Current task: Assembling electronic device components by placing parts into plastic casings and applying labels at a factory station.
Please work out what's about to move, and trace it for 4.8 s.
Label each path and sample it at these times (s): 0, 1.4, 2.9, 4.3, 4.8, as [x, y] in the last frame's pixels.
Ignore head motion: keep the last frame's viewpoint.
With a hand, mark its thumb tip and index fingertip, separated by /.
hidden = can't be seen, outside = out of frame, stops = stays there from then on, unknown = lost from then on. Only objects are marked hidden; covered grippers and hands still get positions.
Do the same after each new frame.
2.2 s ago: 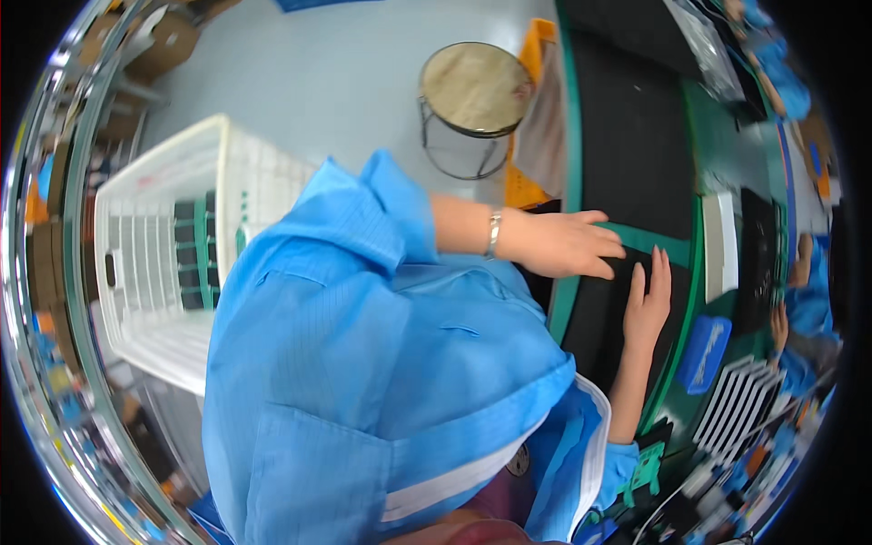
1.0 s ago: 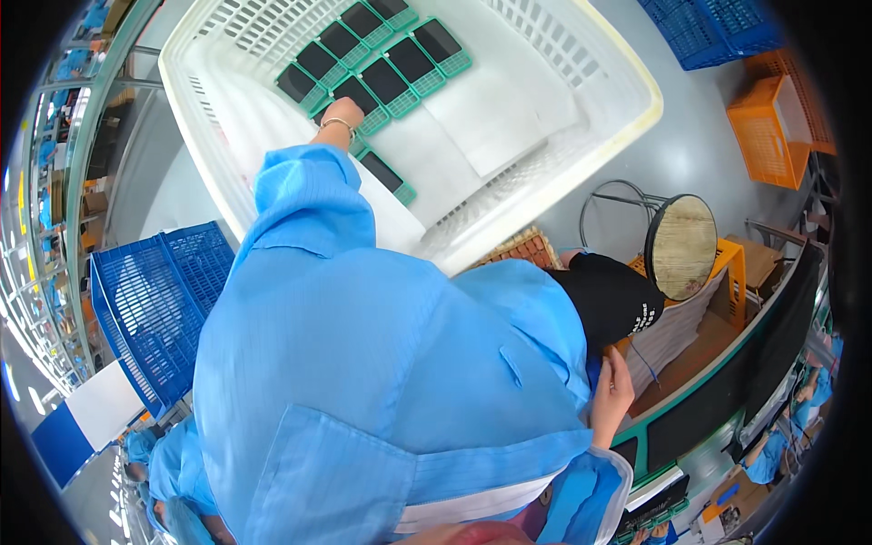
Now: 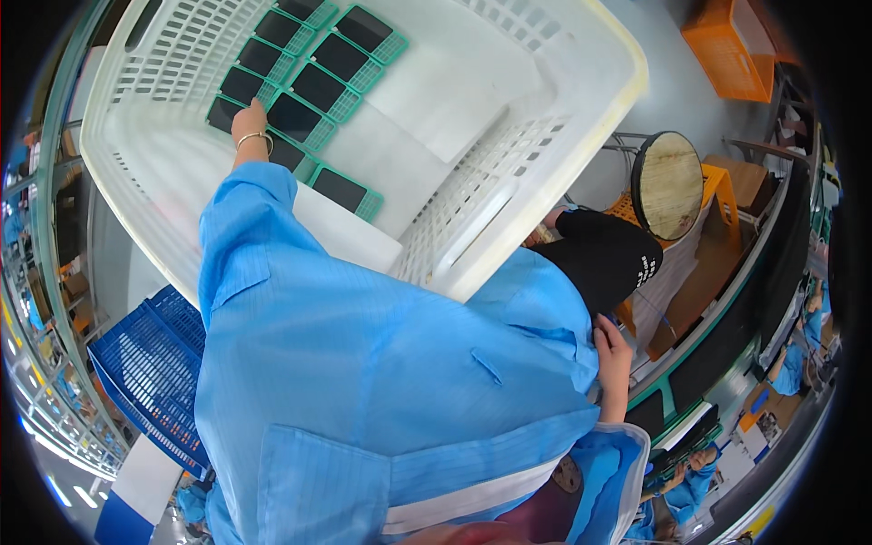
green plastic casing: [289, 157] hidden [670, 396] [576, 476] [576, 476]
green plastic casing: [300, 123] [755, 422] [699, 373] [606, 462] [606, 462]
green plastic casing: [323, 93] [323, 93] [323, 93] outside [692, 417]
green plastic casing: [346, 64] [346, 64] [346, 64] outside [645, 397]
right hand: [599, 332]/[600, 317] [797, 321]/[823, 290] [709, 369]/[710, 365] [635, 480]/[639, 478] [669, 461]/[681, 450]

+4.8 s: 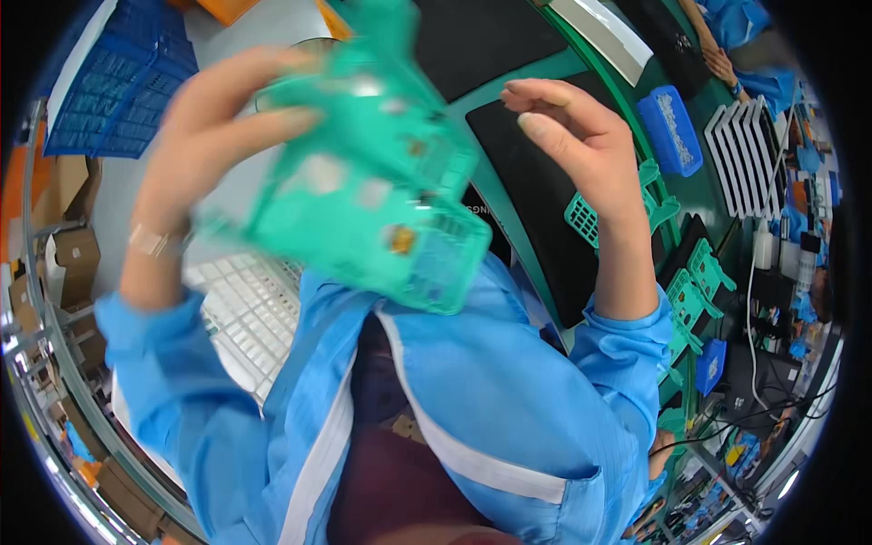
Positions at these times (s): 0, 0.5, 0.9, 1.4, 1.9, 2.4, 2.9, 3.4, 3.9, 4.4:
green plastic casing: [388, 123] [544, 157] [549, 163] [571, 149] hidden hidden hidden hidden hidden hidden
green plastic casing: [361, 229] [492, 118] [477, 124] [550, 95] hidden hidden hidden hidden hidden hidden
green plastic casing: hidden hidden hidden hidden hidden [298, 374] [237, 352] [150, 361] stops
left hand: [300, 124]/[313, 88] [561, 61]/[592, 54] [459, 104]/[454, 70] [545, 67]/[556, 54] [113, 178]/[101, 152] [277, 380]/[281, 389] [235, 378]/[237, 374] [146, 367]/[143, 346] [284, 350]/[261, 347] [279, 346]/[269, 338]
right hand: [525, 123]/[512, 89] [553, 107]/[554, 114] [551, 121]/[554, 125] [577, 142]/[572, 136] [374, 112]/[367, 102] [189, 355]/[178, 365] [195, 368]/[180, 370] [171, 359]/[160, 342] stops

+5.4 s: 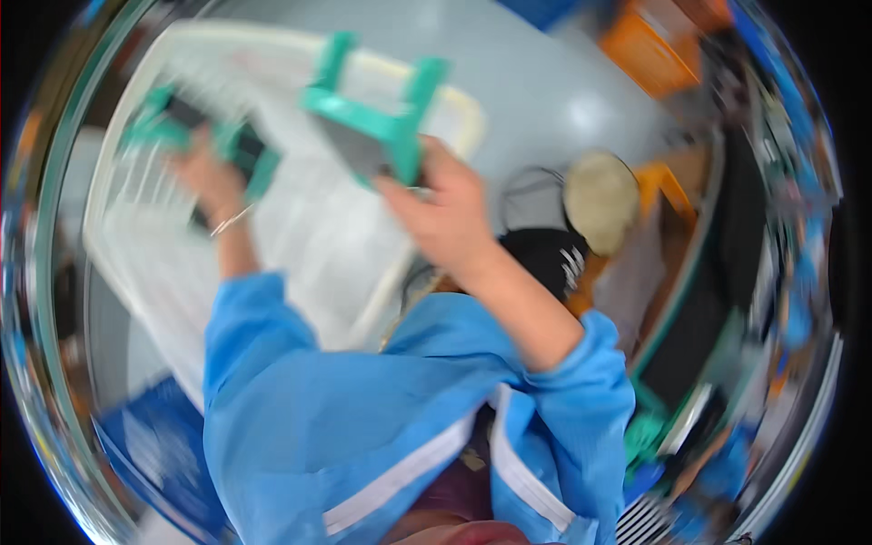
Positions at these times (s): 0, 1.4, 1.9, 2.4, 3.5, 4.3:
green plastic casing: [371, 123] [673, 381] stops
green plastic casing: [170, 120] [697, 330] stops
green plastic casing: [205, 224] [205, 224] [205, 224] [199, 231] [197, 218] [147, 202]
green plastic casing: [219, 195] [219, 195] [219, 195] [219, 195] [219, 195] [147, 202]
left hand: [209, 146]/[202, 129] outside [235, 206]/[232, 207] [228, 235]/[228, 242] [219, 209]/[223, 212] [166, 200]/[167, 201]
right hand: [382, 185]/[389, 150] [626, 310]/[627, 292] [344, 259]/[323, 251] [361, 260]/[340, 250] [367, 259]/[345, 248] [341, 271]/[333, 263]

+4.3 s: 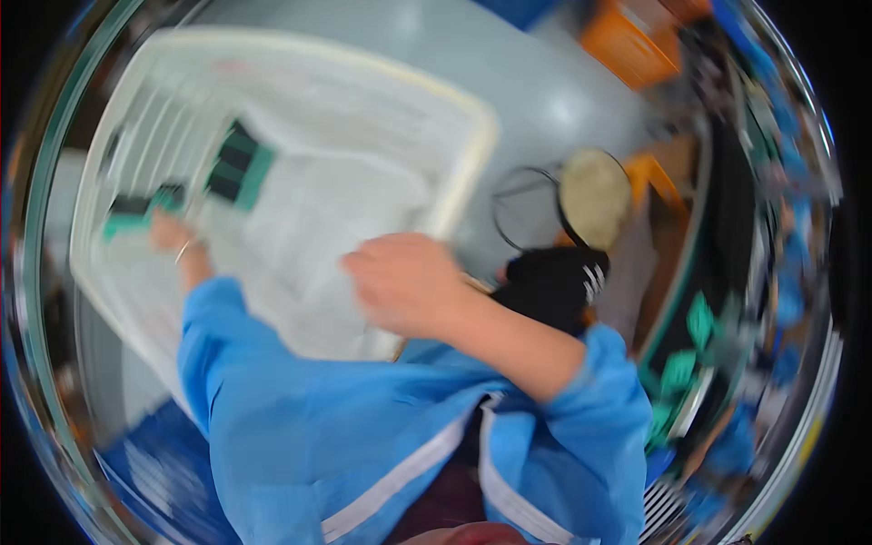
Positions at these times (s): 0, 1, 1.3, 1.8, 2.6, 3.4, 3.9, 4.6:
green plastic casing: hidden [678, 426] [678, 426] [678, 426] [678, 426] [653, 418] [642, 414] [638, 409]
green plastic casing: [677, 372] [677, 372] [677, 372] [677, 372] [694, 351] [679, 359] stops
green plastic casing: [140, 213] [740, 334] [729, 324] [720, 293] stops
green plastic casing: [140, 213] [722, 369] [720, 354] [687, 412] [663, 397] hidden hidden hidden
black work mat: hidden [646, 437] [646, 437] [646, 437] [646, 437] [646, 437] [605, 468] [607, 444]
left hand: [161, 210]/[161, 212] [705, 328]/[715, 330] [706, 312]/[724, 324] [737, 261]/[742, 264] [668, 351]/[673, 358] [649, 405]/[662, 393] [640, 394]/[656, 396] [695, 373]/[693, 388]
right hand: [366, 284]/[358, 275] [727, 354]/[721, 338] [721, 341]/[715, 335] [684, 420]/[683, 412] [662, 405]/[661, 415] [563, 508]/[566, 511] [566, 500]/[568, 498] [560, 503]/[565, 503]

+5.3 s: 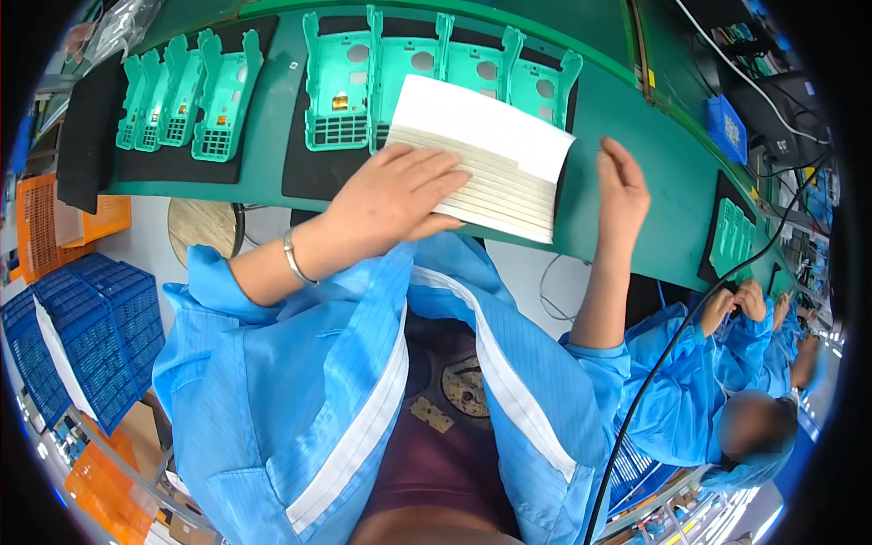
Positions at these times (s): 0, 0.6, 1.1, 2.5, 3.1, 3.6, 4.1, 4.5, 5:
white label sheet: [477, 157] [485, 169] [480, 164] [494, 186] [482, 186] [475, 184] [446, 178] stops
left hand: [447, 211]/[464, 175] [470, 179]/[491, 142] [470, 176]/[493, 140] [473, 200]/[498, 174] [469, 199]/[495, 165] [458, 200]/[482, 164] [429, 198]/[447, 159] stops
right hand: [599, 154]/[603, 141] [527, 168]/[527, 165] [554, 154]/[555, 147] [550, 105]/[551, 99] [538, 188]/[536, 182] [519, 201]/[521, 200] [503, 91]/[506, 90] [497, 87]/[505, 85] [511, 92]/[513, 89]

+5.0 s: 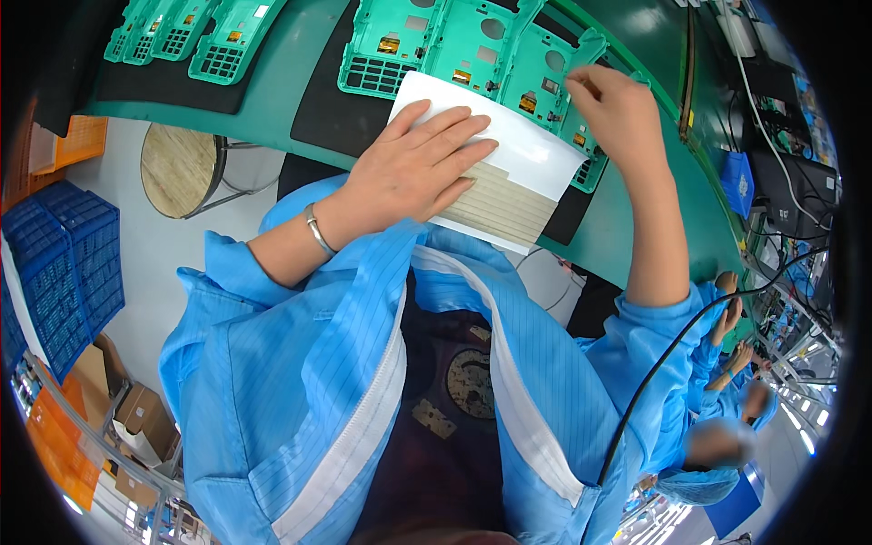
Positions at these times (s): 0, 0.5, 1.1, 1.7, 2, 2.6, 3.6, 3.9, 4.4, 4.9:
green plastic casing: [538, 79] [538, 79] [538, 79] [538, 79] [538, 79] [538, 79] [538, 79] [538, 79] [538, 79] [538, 100]
green plastic casing: [388, 41] [388, 41] [388, 41] [388, 41] [388, 41] [388, 41] [388, 41] [388, 41] [388, 41] [404, 25]
white label sheet: [486, 163] [484, 160] [457, 153] [454, 152] [452, 151] [448, 149] [439, 137] [443, 140] [419, 151] [389, 156]
black work mat: [436, 102] [436, 102] [436, 102] [436, 102] [436, 102] [436, 102] [436, 102] [436, 102] [436, 102] [507, 126]
left hand: [460, 180]/[493, 144] [462, 178]/[493, 142] [431, 171]/[456, 129] unknown
right hand: [571, 93]/[572, 91] [512, 177]/[516, 174] [510, 66]/[515, 64] [499, 52]/[507, 48] [513, 54]/[515, 51] [483, 161]/[491, 160] [444, 21]/[449, 22] [445, 23]/[448, 23] [649, 129]/[655, 118] [632, 144]/[633, 139]

